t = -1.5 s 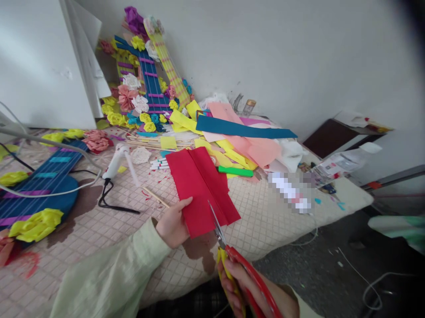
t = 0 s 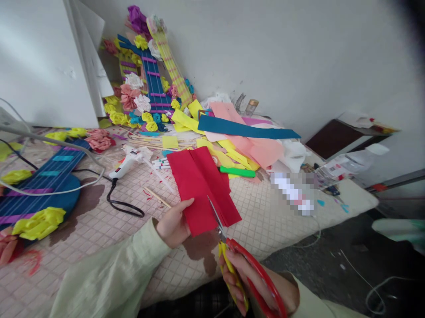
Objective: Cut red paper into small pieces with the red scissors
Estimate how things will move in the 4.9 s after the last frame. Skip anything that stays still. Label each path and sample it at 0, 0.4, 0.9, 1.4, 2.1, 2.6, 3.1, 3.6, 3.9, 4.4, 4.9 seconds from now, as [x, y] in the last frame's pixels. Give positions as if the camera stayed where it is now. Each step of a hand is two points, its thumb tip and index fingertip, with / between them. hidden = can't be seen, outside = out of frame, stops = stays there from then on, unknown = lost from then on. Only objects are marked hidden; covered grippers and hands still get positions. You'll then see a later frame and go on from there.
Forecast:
left hand: [198, 201]/[204, 195] [205, 213]/[208, 197] [205, 213]/[209, 198] [201, 208]/[208, 199] stops
right hand: [222, 247]/[219, 264] [222, 246]/[218, 262] [222, 245]/[217, 262] [219, 245]/[220, 267] [220, 246]/[217, 270] [222, 245]/[217, 269] [217, 244]/[217, 269] [217, 243]/[216, 269] [217, 242]/[213, 265] [217, 238]/[214, 258] [213, 236]/[212, 255]

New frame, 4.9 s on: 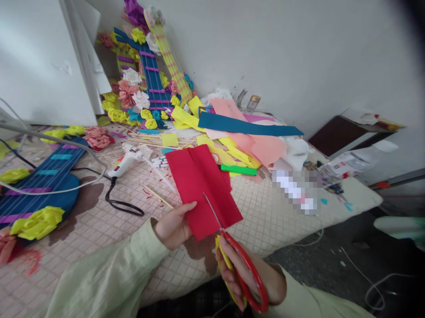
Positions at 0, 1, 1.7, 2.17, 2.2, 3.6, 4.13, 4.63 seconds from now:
scissors with red and yellow handles: [223, 236] [221, 231] [221, 228] [222, 230] [222, 230] [221, 228] [221, 223] [221, 220]
left hand: [200, 204]/[208, 198] [199, 204]/[207, 197] [199, 205]/[208, 198] [196, 193]/[203, 190] [196, 193]/[203, 191] [199, 197]/[207, 195] [201, 199]/[212, 195] [201, 198]/[212, 196]
right hand: [214, 235]/[213, 254] [216, 229]/[213, 248] [215, 225]/[214, 245] [216, 227]/[213, 249] [216, 227]/[213, 250] [216, 223]/[208, 249] [213, 225]/[219, 251] [213, 227]/[226, 248]

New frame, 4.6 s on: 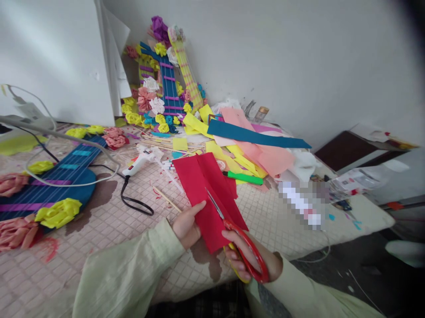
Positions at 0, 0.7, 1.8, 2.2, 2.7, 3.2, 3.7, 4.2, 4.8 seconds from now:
scissors with red and yellow handles: [228, 226] [227, 226] [252, 242] [237, 237] [239, 242] [238, 238] [237, 235] [233, 229] [232, 227]
left hand: [209, 202]/[220, 202] [207, 202]/[216, 200] [203, 181]/[211, 179] [204, 182]/[213, 180] [205, 182]/[213, 182] [204, 183]/[213, 181] [208, 189]/[218, 187] [209, 194]/[219, 191] [210, 194]/[221, 193]
right hand: [219, 232]/[232, 254] [219, 225]/[229, 252] [254, 251]/[243, 271] [238, 240]/[227, 262] [240, 246]/[228, 267] [237, 246]/[229, 265] [236, 241]/[230, 261] [234, 232]/[224, 257] [233, 228]/[219, 251]

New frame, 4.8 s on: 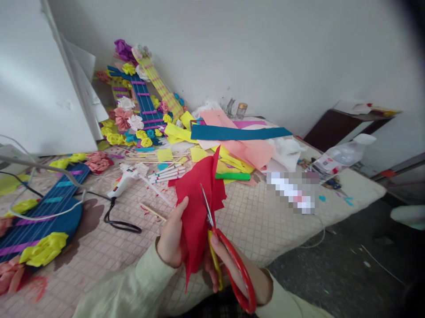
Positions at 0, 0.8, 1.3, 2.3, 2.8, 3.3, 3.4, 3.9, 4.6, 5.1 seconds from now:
scissors with red and yellow handles: [213, 231] [211, 230] [211, 230] [210, 230] [211, 232] [207, 227] [207, 226] stops
left hand: [191, 202]/[204, 198] [190, 202]/[204, 198] [190, 202]/[204, 198] [188, 199]/[201, 194] [187, 186]/[198, 181] [186, 186]/[195, 179] [186, 187]/[195, 180] stops
right hand: [209, 233]/[206, 257] [203, 234]/[203, 261] [204, 232]/[203, 257] [204, 232]/[200, 255] [206, 234]/[202, 252] [203, 228]/[200, 247] [203, 228]/[200, 246] [201, 227]/[202, 247] [201, 225]/[199, 244] [203, 223]/[197, 245]

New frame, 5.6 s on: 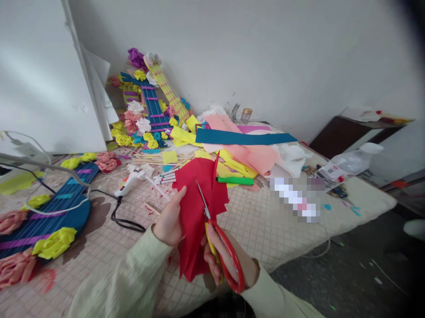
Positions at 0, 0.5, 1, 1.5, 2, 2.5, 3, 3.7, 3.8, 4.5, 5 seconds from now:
scissors with red and yellow handles: [210, 222] [210, 218] [210, 215] [210, 211] [208, 209] [209, 206] [208, 207] stops
left hand: [189, 191]/[200, 186] [190, 189]/[202, 184] [192, 180]/[201, 176] [191, 182]/[202, 178] [190, 183]/[202, 181] [192, 181]/[204, 178] [192, 182]/[207, 180] [193, 182]/[208, 180] [193, 181]/[207, 180] [194, 181]/[211, 184] [193, 181]/[212, 184]
right hand: [207, 223]/[202, 243] [204, 216]/[202, 239] [206, 214]/[204, 237] [206, 209]/[204, 230] [204, 207]/[202, 228] [206, 205]/[203, 226] [204, 205]/[201, 229] [204, 203]/[199, 230] [204, 203]/[197, 229] [204, 200]/[193, 224] [203, 202]/[193, 225]

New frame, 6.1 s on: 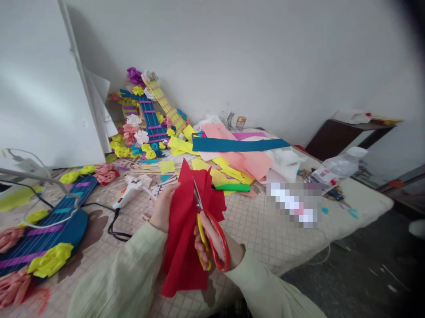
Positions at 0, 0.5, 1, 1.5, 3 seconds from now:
scissors with red and yellow handles: [202, 213] [203, 216] [217, 235] [243, 238] [275, 234]
red paper sheet: [183, 223] [183, 221] [188, 229] [194, 238] [210, 260]
left hand: [183, 186]/[198, 182] [191, 174]/[201, 178] unknown
right hand: [201, 208]/[194, 232] [202, 211]/[196, 234] [218, 233]/[210, 258] [246, 237]/[234, 260] [266, 246]/[268, 258]

